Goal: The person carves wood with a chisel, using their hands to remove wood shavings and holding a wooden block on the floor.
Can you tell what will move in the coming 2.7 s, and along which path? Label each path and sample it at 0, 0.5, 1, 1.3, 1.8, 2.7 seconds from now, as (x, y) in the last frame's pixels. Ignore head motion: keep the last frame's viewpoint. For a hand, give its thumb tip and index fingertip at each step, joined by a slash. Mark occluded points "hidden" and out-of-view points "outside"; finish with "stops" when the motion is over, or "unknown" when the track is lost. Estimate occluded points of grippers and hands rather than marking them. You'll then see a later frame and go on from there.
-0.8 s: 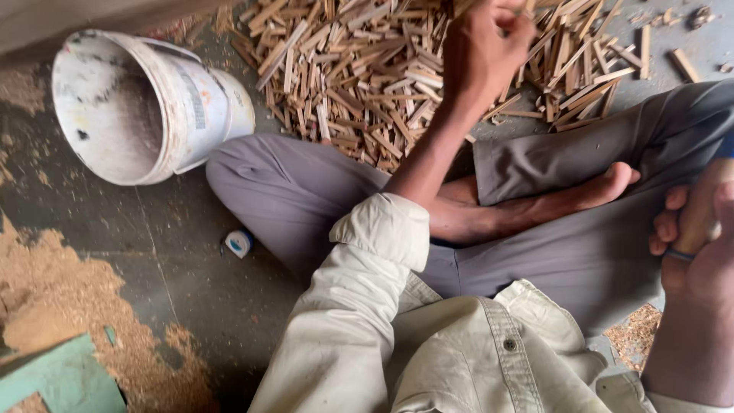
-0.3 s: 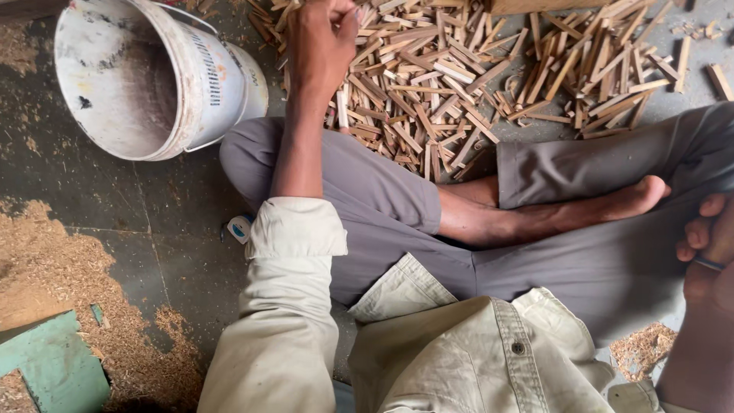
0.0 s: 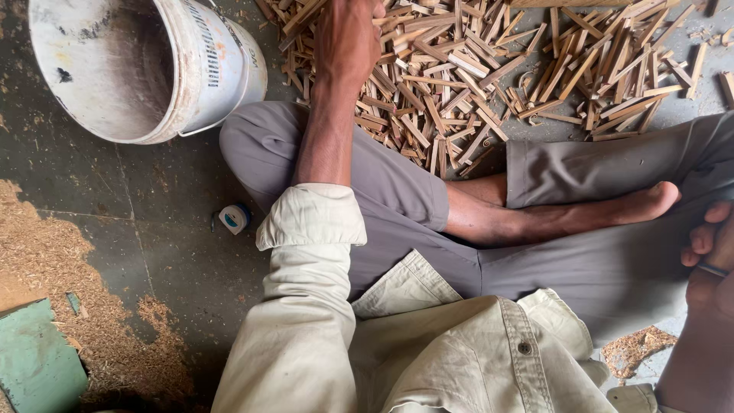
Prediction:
wide chisel with wooden handle and blue band: (726, 241) outside outside outside outside (554, 107)
left hand: (370, 23)/(372, 2) (442, 29)/(439, 20) outside outside outside (520, 94)/(550, 62)
right hand: outside/(726, 233) outside outside outside outside (571, 140)/(563, 115)

